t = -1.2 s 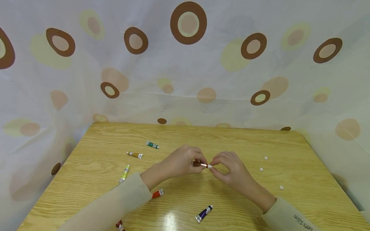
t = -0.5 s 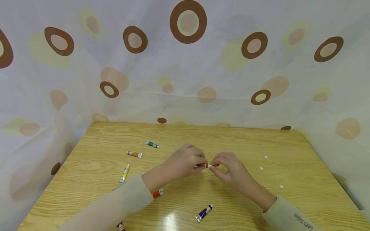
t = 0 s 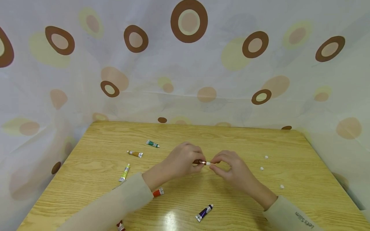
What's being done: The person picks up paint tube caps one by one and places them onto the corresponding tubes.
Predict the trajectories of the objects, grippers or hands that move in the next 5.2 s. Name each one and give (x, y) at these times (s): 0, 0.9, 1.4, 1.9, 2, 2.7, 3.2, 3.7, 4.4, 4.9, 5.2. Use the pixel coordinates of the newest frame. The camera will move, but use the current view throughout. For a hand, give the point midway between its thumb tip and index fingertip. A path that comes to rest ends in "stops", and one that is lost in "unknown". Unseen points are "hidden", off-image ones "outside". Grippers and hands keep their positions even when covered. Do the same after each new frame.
brown paint tube: (200, 162) (193, 160) stops
small white tube cap: (208, 164) (200, 160) stops
left hand: (208, 162) (200, 159) stops
right hand: (213, 165) (228, 161) (239, 162) (245, 170) (246, 171) (247, 178) stops

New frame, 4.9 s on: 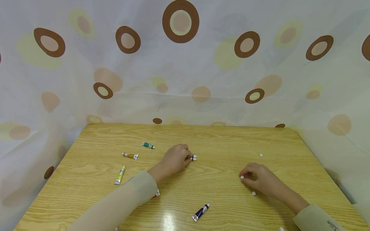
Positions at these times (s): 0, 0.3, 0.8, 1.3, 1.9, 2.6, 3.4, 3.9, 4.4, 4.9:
dark purple paint tube: (201, 212) (201, 212) (201, 212) (201, 212) (201, 212) (201, 211) (202, 203) (201, 192) (199, 182) (198, 173)
small white tube cap: (242, 177) (242, 176) (242, 173) (242, 172) (243, 173) (242, 173) (241, 176) (239, 176) (235, 177) (227, 176)
left hand: (195, 158) (195, 158) (197, 160) (204, 172) (211, 193) (209, 206) (209, 202) (209, 192) (207, 182) (206, 173)
right hand: (242, 176) (242, 175) (242, 172) (243, 171) (243, 172) (242, 171) (240, 172) (240, 174) (236, 176) (228, 174)

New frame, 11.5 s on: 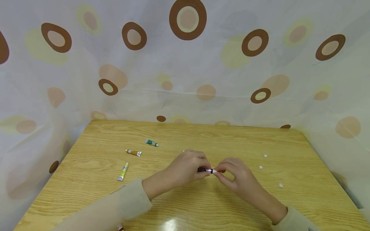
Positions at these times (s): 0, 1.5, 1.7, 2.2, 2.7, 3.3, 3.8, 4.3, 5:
dark purple paint tube: (205, 170) (192, 161) (191, 161) (192, 161) (193, 161) (193, 162) (193, 161) (193, 161) (190, 161)
small white tube cap: (215, 171) (199, 163) stops
small white tube cap: hidden (257, 194) (257, 194) (257, 194) (257, 194) (257, 194) (257, 194) (257, 193) (253, 181)
left hand: (213, 170) (199, 162) (199, 161) (199, 161) (199, 161) (199, 161) (199, 160) (198, 160) (187, 158)
right hand: (217, 171) (238, 168) (242, 170) (251, 177) (254, 188) (255, 193) (255, 194) (254, 192) (252, 180)

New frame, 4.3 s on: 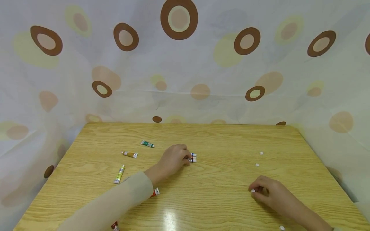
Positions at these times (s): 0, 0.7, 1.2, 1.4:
small white tube cap: (253, 191) (249, 179) (248, 174) (247, 173)
left hand: (195, 159) (183, 158) (173, 164) (170, 166)
right hand: (251, 190) (248, 178) (247, 172) (246, 171)

